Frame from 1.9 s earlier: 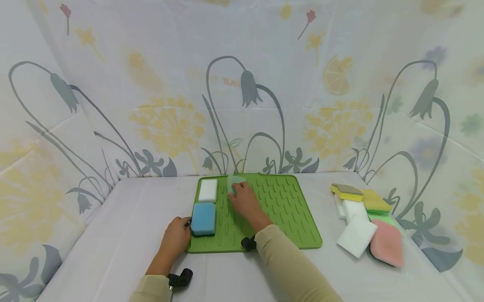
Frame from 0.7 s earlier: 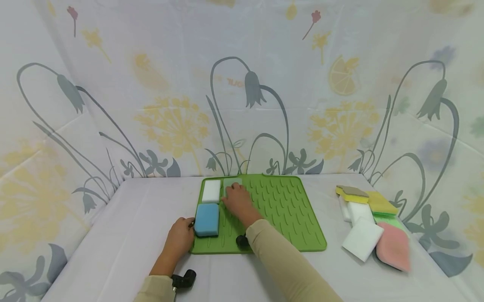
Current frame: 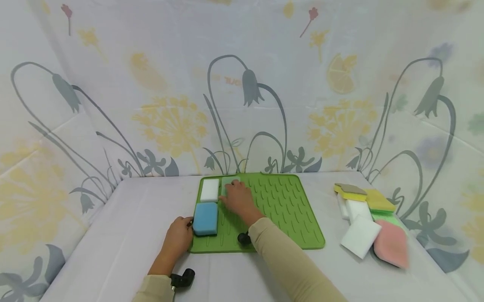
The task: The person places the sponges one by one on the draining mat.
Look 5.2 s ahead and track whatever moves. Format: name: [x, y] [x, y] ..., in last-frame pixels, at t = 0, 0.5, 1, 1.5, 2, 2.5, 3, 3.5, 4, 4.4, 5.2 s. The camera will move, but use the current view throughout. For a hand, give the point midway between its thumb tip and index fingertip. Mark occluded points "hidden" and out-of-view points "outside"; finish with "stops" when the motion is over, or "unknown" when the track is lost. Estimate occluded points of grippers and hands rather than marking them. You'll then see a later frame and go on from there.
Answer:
yellow sponge with gray-brown scouring top: [351, 192] [351, 192] [351, 192] [351, 192] [351, 192] [351, 192] [351, 192] [352, 192] [350, 190] [350, 189] [341, 186]
right hand: [225, 191] [235, 188] [249, 185] [268, 186] [289, 186] [311, 185] [327, 184] [338, 186] [341, 188] [342, 188] [337, 185]

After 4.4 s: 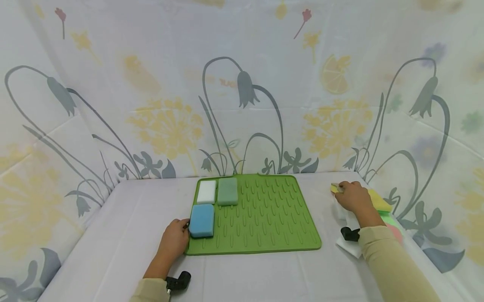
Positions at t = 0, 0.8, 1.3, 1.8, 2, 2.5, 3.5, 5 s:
yellow sponge with gray-brown scouring top: [346, 190] [337, 186] [325, 186] [313, 189] [308, 191] [297, 195] [270, 204] [239, 212]
right hand: [338, 189] [333, 186] [324, 187] [313, 190] [308, 192] [298, 197] [271, 208] [239, 214]

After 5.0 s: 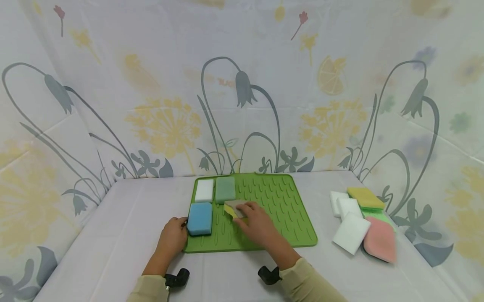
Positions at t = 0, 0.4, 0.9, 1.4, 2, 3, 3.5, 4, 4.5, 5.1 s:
yellow sponge with gray-brown scouring top: [237, 210] [232, 211] [228, 213] [225, 216] stops
right hand: [237, 212] [231, 214] [225, 219] [221, 223] [221, 225] [239, 217] [256, 214] [275, 213] [292, 215] [311, 219]

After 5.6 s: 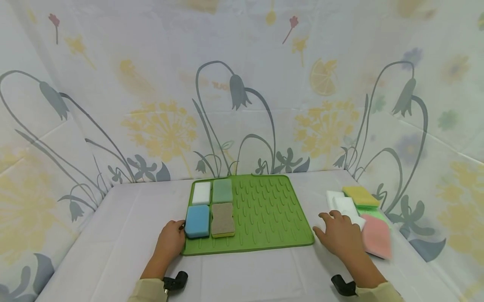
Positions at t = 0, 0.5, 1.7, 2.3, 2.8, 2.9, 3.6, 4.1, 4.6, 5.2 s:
white sponge: [349, 232] [349, 232] [346, 226] [328, 213] [308, 205] [303, 204] [283, 196] [272, 191] [263, 188] [255, 187]
right hand: [319, 221] [323, 227] [331, 231] [314, 220] [301, 213] [299, 212] [281, 205] [272, 201] [263, 197] [255, 196]

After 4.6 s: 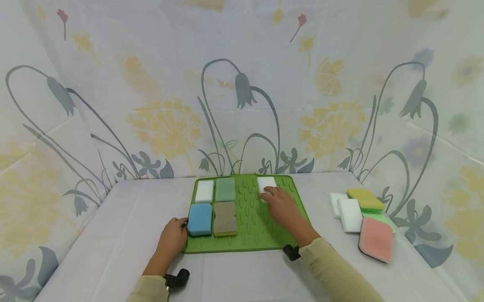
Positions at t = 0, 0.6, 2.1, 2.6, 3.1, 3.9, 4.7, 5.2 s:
white sponge: [267, 188] [258, 187] [245, 189] stops
right hand: [266, 197] [258, 195] [246, 194] [245, 193] [245, 194] [247, 199] [258, 204] [267, 205]

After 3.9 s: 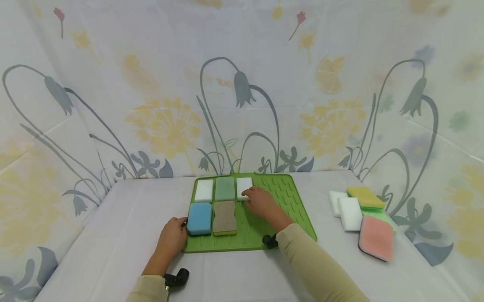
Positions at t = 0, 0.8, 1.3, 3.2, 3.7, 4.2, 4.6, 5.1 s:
right hand: [246, 198] [258, 203] [266, 204] [319, 208] [331, 211] [339, 214] [342, 216] [342, 217]

